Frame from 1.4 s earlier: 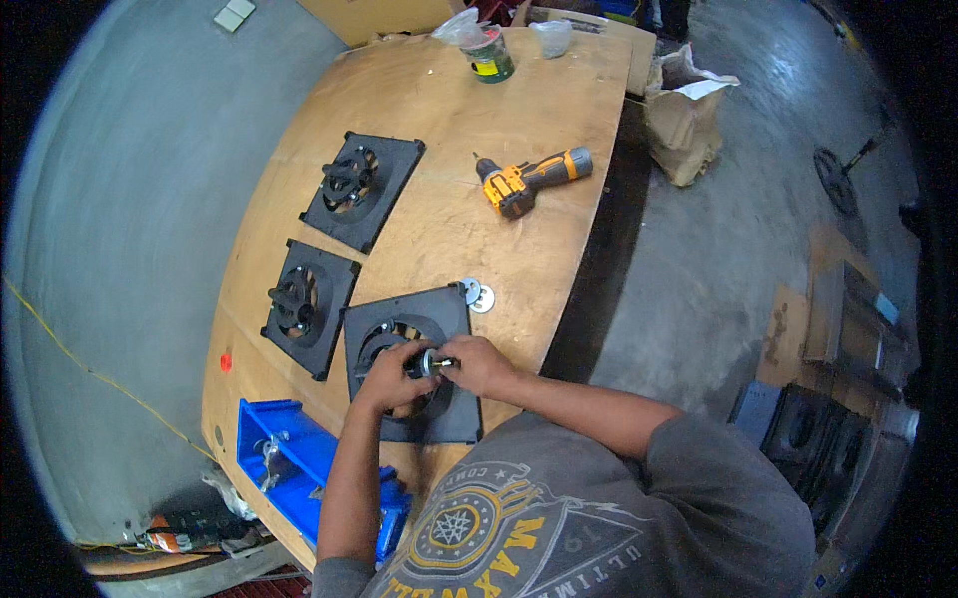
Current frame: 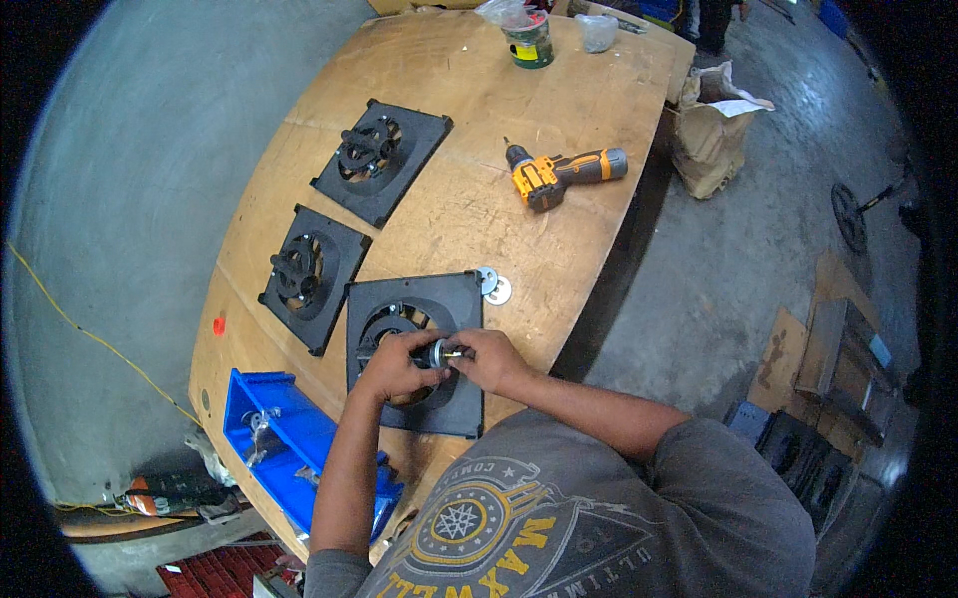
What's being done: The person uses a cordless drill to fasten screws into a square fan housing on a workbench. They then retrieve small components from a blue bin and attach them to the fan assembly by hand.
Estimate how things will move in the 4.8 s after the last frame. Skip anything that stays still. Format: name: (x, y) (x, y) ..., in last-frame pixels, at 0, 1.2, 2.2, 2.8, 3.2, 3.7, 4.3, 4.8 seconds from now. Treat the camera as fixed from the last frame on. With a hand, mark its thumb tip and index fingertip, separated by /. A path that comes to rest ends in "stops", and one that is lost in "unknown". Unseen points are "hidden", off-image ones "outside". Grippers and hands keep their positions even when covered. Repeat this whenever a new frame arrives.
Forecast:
right hand: (453, 361)/(451, 344) (459, 360)/(455, 345) (445, 350)/(457, 355) (456, 356)/(458, 342) (455, 354)/(467, 356) (452, 340)/(463, 367) (455, 351)/(466, 354) (453, 357)/(467, 351)

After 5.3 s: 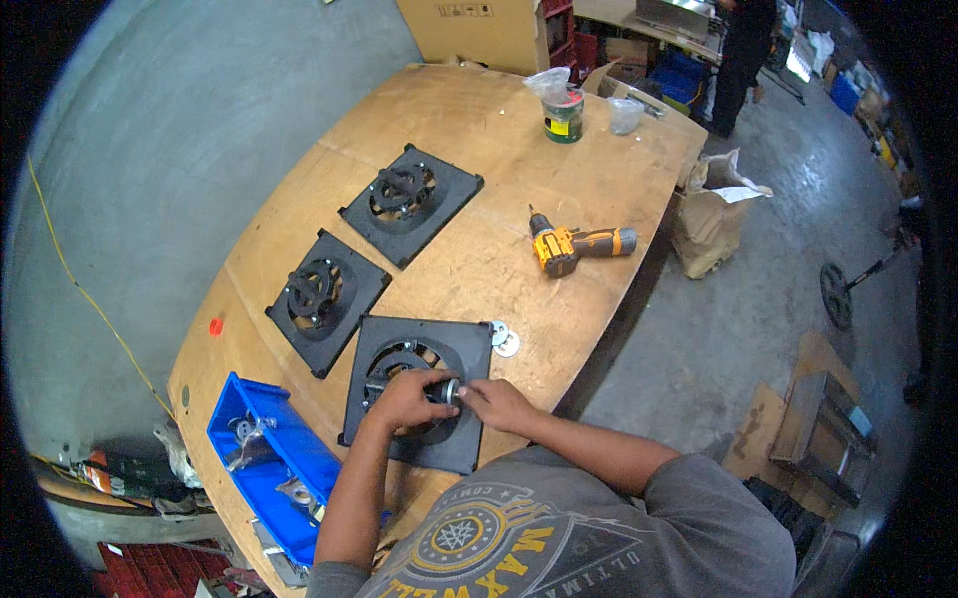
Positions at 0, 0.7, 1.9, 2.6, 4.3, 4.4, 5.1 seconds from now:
right hand: (461, 396)/(468, 394) (461, 390)/(471, 400) (467, 395)/(473, 402) stops

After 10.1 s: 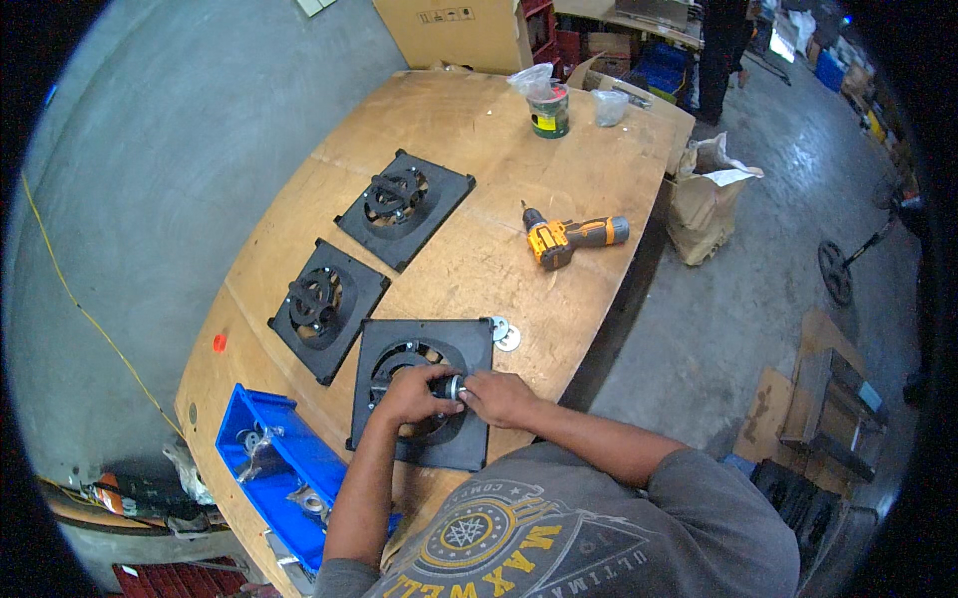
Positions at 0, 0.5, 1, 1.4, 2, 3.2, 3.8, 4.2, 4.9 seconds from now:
black square fan housing: (422, 392) (423, 390) (420, 395) (418, 391) (439, 361) (484, 255) stops
black square fan housing: (328, 308) (328, 308) (328, 308) (328, 308) (328, 308) (328, 308) (341, 330) (402, 391) (408, 393)
slotted silver metal disc: (498, 327) (498, 327) (496, 336) (535, 313) (563, 296) (572, 299) (568, 299) (555, 306) (436, 419)
slotted silver metal disc: (507, 338) (507, 338) (502, 344) (540, 316) (565, 303) (574, 304) (570, 304) (556, 311) (543, 332)
small brass fitting: (463, 390) (462, 388) (526, 254) stops
left hand: (457, 411)/(454, 373) (458, 410)/(453, 372) (466, 412)/(451, 370) (462, 407)/(456, 371) (466, 368)/(474, 344) (358, 273)/(329, 268) (341, 334)/(303, 331) (420, 396)/(365, 391) (428, 438)/(417, 416)
right hand: (464, 395)/(472, 390) (458, 388)/(465, 395) (501, 349)/(498, 321) (543, 331)/(544, 308) (562, 315)/(571, 299) (571, 316)/(579, 302) (564, 312)/(572, 298) (555, 319)/(561, 302) (446, 433)/(454, 415)

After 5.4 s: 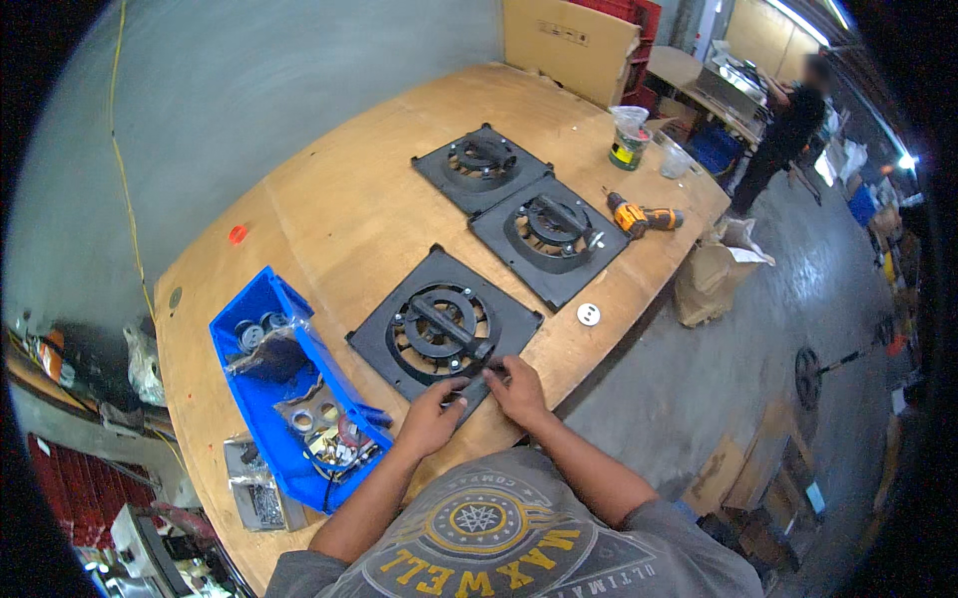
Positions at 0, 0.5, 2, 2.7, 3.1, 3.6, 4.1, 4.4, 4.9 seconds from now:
slotted silver metal disc: (489, 374) (444, 407) (513, 369) (488, 353) stops
small brass fitting: hidden hidden hidden (322, 426) (341, 413) (397, 406) (496, 389) (524, 383) (547, 409)
left hand: (464, 403)/(463, 381) (288, 396)/(280, 383) (342, 449)/(324, 437) (327, 429)/(318, 423) (340, 423)/(328, 417) (400, 417)/(385, 408) (495, 401)/(485, 374) (466, 378)/(460, 354) (308, 403)/(302, 402)
right hand: (486, 375)/(494, 368) (459, 416)/(469, 393) (521, 372)/(525, 373) (472, 363)/(503, 352) (470, 361)/(501, 333) (494, 362)/(517, 341) (499, 384)/(498, 381) (520, 387)/(519, 382) (545, 409)/(545, 405)

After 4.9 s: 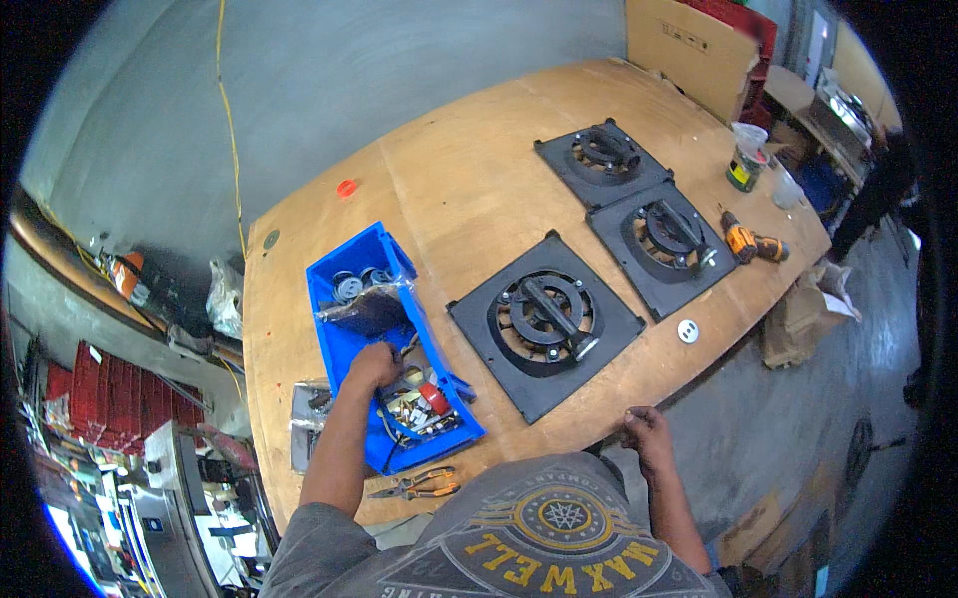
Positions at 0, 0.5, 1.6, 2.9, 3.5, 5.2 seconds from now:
left hand: (395, 361)/(388, 359) (403, 376)/(401, 372) (405, 349)/(403, 346) (407, 347)/(402, 342) (414, 341)/(411, 339) (405, 323)/(410, 322)

